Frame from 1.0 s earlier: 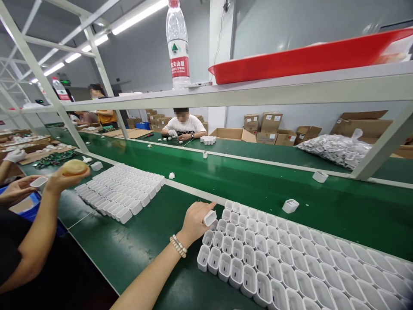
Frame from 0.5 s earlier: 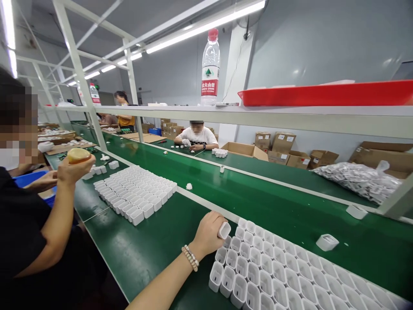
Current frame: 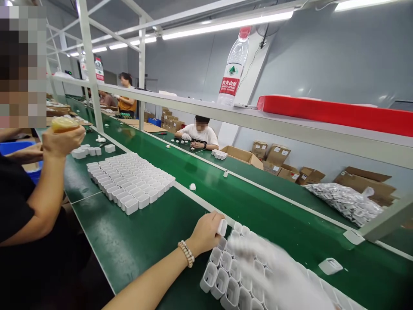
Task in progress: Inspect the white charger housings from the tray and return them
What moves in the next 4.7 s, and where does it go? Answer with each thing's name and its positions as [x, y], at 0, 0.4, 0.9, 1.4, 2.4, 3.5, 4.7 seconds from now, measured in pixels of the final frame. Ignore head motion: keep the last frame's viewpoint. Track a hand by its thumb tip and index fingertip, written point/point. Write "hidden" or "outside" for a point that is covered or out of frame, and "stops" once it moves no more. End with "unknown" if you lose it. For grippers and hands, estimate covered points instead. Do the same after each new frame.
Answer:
white charger housing: [222, 227] [222, 231] [221, 232] [236, 268] [241, 283] [241, 286] outside
circuit board with white covering: [192, 187] [192, 187] [222, 191] [305, 288] [289, 284] [281, 292] hidden
left hand: [214, 233]/[224, 227] [217, 237]/[223, 229] [216, 238]/[224, 231] [237, 262]/[242, 265] [247, 273]/[250, 276] [250, 284]/[249, 284] outside
right hand: [228, 241]/[224, 230] [201, 193]/[202, 190] [210, 193]/[212, 196] [268, 306]/[262, 282] [270, 309]/[257, 280] outside/[245, 249] outside/[233, 252]

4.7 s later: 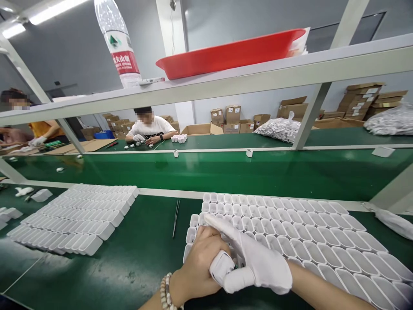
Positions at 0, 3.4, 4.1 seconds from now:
white charger housing: [220, 268] [215, 242] [215, 250]
circuit board with white covering: hidden [217, 242] [215, 252]
left hand: [237, 269]/[229, 267] [227, 249]/[222, 238] [228, 252]/[226, 238]
right hand: [218, 295]/[198, 228] [227, 250]/[220, 231] [217, 239]/[202, 223]

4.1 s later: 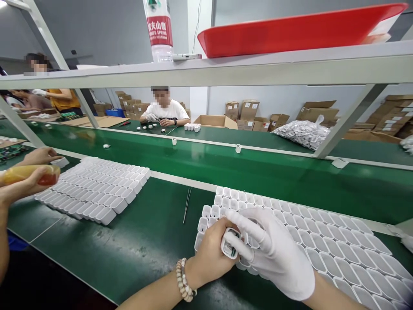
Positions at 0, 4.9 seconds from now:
left hand: [241, 247]/[241, 234] [188, 207]/[195, 203]

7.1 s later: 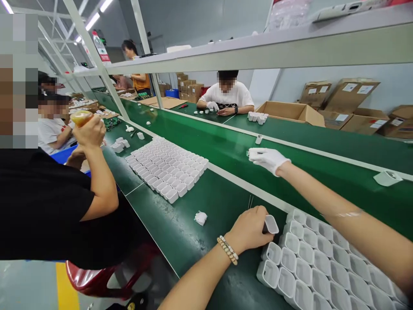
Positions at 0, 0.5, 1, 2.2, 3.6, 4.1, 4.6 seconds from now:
white charger housing: [271, 225] [322, 271] [333, 289] [346, 306] hidden outside outside
circuit board with white covering: [201, 218] [201, 218] [201, 218] [201, 218] [201, 218] [237, 237] [318, 282]
white charger housing: [272, 253] [272, 253] [272, 253] [272, 253] [272, 253] [272, 248] [272, 244]
left hand: [276, 236]/[275, 224] [310, 278]/[330, 255] [316, 292]/[336, 277] outside/[352, 295] [277, 233]/[279, 233] unknown

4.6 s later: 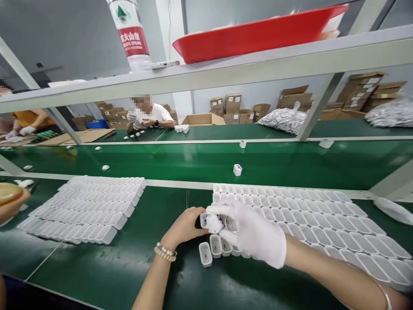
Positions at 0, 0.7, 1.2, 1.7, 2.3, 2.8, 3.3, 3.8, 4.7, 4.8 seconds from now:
circuit board with white covering: [214, 224] [233, 224] [233, 225] [234, 221] [234, 223] [231, 227] [234, 237] [232, 236] [233, 239] [234, 241]
white charger housing: [205, 220] [220, 225] [221, 225] [220, 222] [216, 222] [219, 226] [234, 236] [235, 233] [239, 239] [240, 241]
left hand: [211, 224]/[210, 215] [222, 235]/[226, 217] [219, 234]/[226, 214] [225, 233]/[227, 206] [221, 231]/[227, 208] [223, 236]/[230, 216] [246, 265]/[239, 227] [242, 260]/[235, 222] [242, 265]/[235, 224] [242, 267]/[237, 227]
right hand: [220, 228]/[210, 230] [234, 238]/[229, 236] [237, 237]/[228, 234] [238, 234]/[226, 213] [239, 235]/[233, 220] [235, 242]/[233, 229] [227, 250]/[210, 218] [229, 221]/[217, 207] [229, 239]/[216, 227] [231, 241]/[217, 229]

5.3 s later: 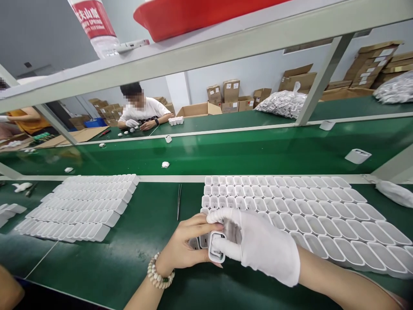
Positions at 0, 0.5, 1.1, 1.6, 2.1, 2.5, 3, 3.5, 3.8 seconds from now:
circuit board with white covering: [217, 247] [214, 240] [213, 239] [224, 219] hidden hidden hidden hidden hidden
white charger housing: [217, 247] [215, 241] [208, 244] [212, 224] [224, 187] [232, 163] stops
white charger housing: [194, 251] [194, 251] [194, 251] [194, 251] [199, 244] [189, 223] [197, 212] [204, 225] [204, 225]
circuit board with white covering: [165, 164] [165, 164] [165, 164] [165, 164] [165, 164] [187, 165] [157, 185] [203, 226] [203, 225]
left hand: [226, 269]/[227, 230] [223, 265]/[218, 222] [221, 258]/[203, 221] [208, 230]/[200, 207] [207, 266]/[202, 240] [193, 234]/[192, 222] [202, 221]/[201, 201] [210, 232]/[211, 208] [210, 232]/[213, 209]
right hand: [216, 244]/[203, 226] [214, 226]/[201, 218] [213, 230]/[200, 230] [221, 230]/[210, 206] [228, 165]/[232, 163] [198, 166]/[199, 164] [207, 192]/[207, 181] [226, 233]/[222, 234] [224, 237]/[226, 239]

